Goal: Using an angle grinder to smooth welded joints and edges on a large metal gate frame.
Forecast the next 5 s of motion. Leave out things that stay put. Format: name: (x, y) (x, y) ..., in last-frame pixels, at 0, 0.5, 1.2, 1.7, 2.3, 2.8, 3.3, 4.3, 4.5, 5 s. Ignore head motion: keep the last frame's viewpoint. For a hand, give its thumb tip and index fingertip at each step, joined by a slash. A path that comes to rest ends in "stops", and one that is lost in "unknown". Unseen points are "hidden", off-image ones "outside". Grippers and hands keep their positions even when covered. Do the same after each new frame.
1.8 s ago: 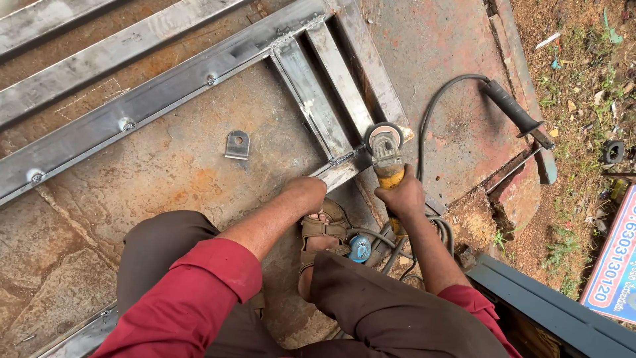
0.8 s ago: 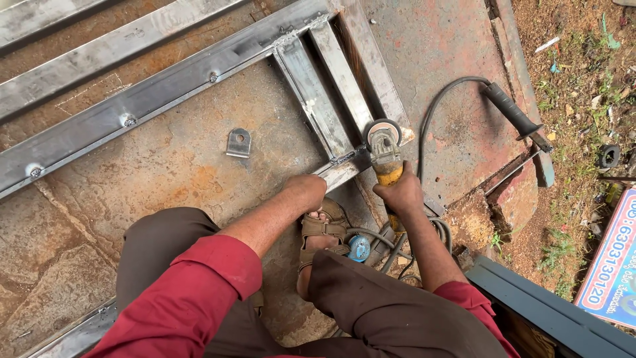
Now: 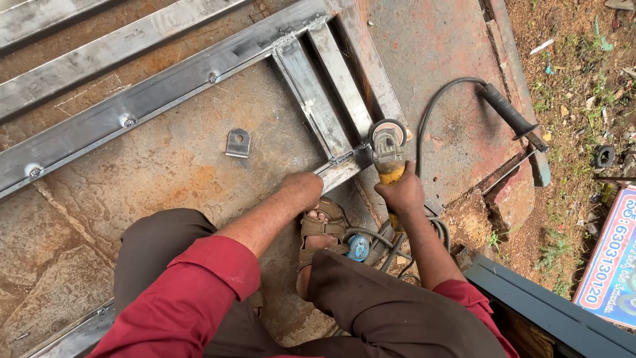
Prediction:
yellow angle grinder: (390, 164) (393, 159) (391, 159) (386, 167) (387, 170) (389, 170) (391, 171) (368, 172) (362, 175) (371, 175)
left hand: (310, 206)/(309, 196) (310, 205)/(309, 196) (308, 208)/(308, 198) (307, 205)/(309, 197) (307, 207)/(307, 197) (310, 208)/(309, 196) (309, 209)/(307, 198) (306, 223)/(305, 210) (303, 216)/(304, 205) (304, 213)/(305, 203)
right hand: (380, 190)/(403, 169) (381, 183)/(407, 162) (379, 182)/(411, 160) (376, 190)/(402, 170) (376, 194)/(408, 170) (375, 195)/(408, 171) (378, 195)/(409, 174) (358, 195)/(386, 170) (353, 202)/(372, 177) (357, 203)/(380, 181)

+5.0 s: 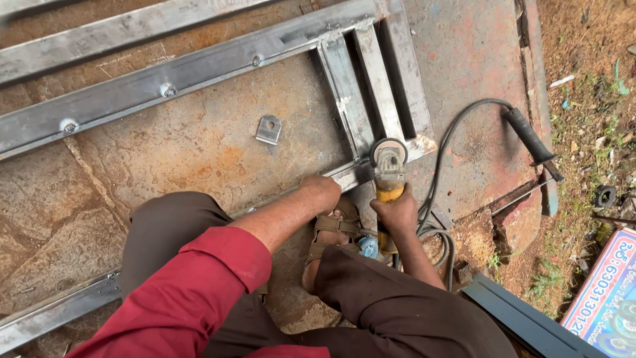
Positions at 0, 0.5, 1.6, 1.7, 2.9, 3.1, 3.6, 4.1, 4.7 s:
yellow angle grinder: (390, 182) (377, 181) (374, 181) (370, 182) (372, 183) (373, 179) (372, 185) (375, 187) (381, 185)
right hand: (372, 207)/(396, 189) (369, 205)/(394, 181) (364, 204)/(387, 185) (360, 207)/(384, 185) (363, 208)/(388, 184) (362, 206)/(388, 186) (365, 210)/(389, 189) (363, 212)/(387, 193) (371, 210)/(397, 186)

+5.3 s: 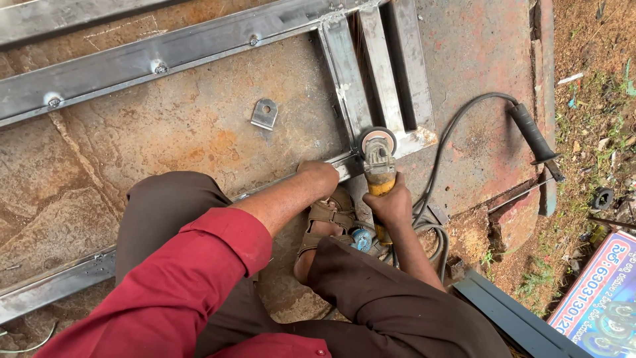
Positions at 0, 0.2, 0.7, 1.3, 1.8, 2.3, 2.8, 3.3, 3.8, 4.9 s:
yellow angle grinder: (380, 172) (386, 171) (384, 173) (386, 171) (387, 172) (386, 174) (383, 175) (377, 172) (398, 167) (391, 173)
right hand: (368, 200)/(394, 177) (372, 195)/(405, 174) (372, 199)/(400, 178) (374, 197)/(407, 175) (373, 199)/(402, 178) (372, 200)/(401, 177) (373, 201)/(402, 177) (370, 199)/(398, 174) (381, 192)/(419, 172) (376, 199)/(410, 179)

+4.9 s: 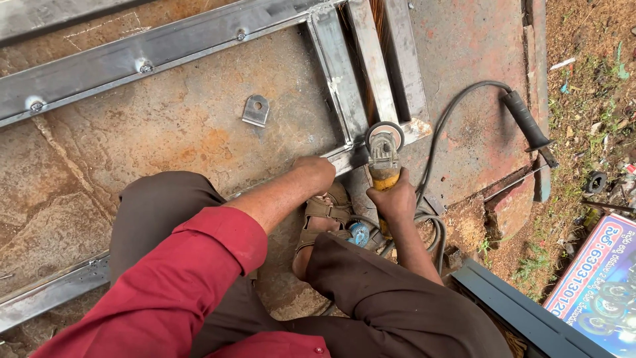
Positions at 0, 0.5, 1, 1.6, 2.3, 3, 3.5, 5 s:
yellow angle grinder: (385, 167) (394, 167) (388, 174) (388, 163) (383, 163) (383, 163) (381, 175) (406, 30)
left hand: (315, 192)/(318, 182) (312, 191)/(314, 183) (313, 193)/(314, 184) (312, 191)/(313, 181) (314, 191)/(315, 183) (313, 192)/(315, 182) (316, 188)/(318, 182) (89, 280)/(71, 252)
right hand: (370, 193)/(404, 172) (376, 191)/(416, 172) (376, 198)/(409, 177) (372, 189)/(413, 165) (373, 192)/(407, 167) (370, 191)/(405, 164) (366, 201)/(390, 184) (410, 92)/(445, 17)

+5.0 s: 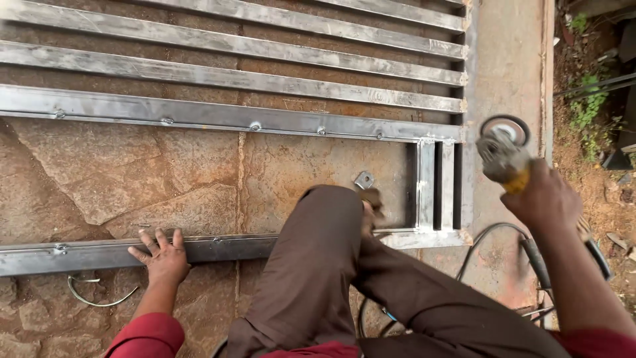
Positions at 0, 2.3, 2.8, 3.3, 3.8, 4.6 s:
yellow angle grinder: (510, 169) (338, 154) (341, 157) (345, 156) (345, 152) (336, 149)
left hand: (176, 256)/(177, 227) (74, 296)/(38, 296) (141, 252)/(81, 277) (146, 248)/(100, 276) (146, 247)/(85, 277) (154, 244)/(97, 270)
right hand: (505, 201)/(534, 171) (338, 176)/(350, 153) (338, 178)/(352, 154) (340, 178)/(355, 155) (340, 174)/(354, 152) (330, 168)/(345, 146)

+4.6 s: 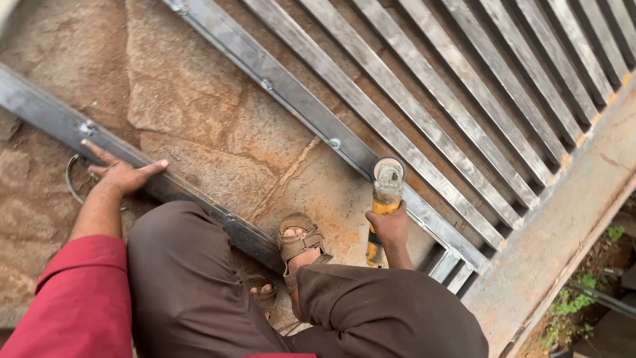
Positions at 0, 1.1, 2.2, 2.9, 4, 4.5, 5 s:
yellow angle grinder: (386, 199) (353, 169) (314, 115) (296, 112) (290, 76) (230, 29) (232, 28)
left hand: (163, 163)/(93, 148) (169, 170)/(79, 149) (176, 170)/(85, 153) (180, 175)/(93, 158) (184, 175)/(97, 159) (188, 177)/(103, 160) (192, 177)/(107, 160)
right hand: (369, 211)/(394, 201) (341, 190)/(365, 169) (311, 143)/(324, 114) (298, 141)/(310, 107) (289, 109)/(303, 76) (239, 61)/(241, 23) (241, 61)/(245, 25)

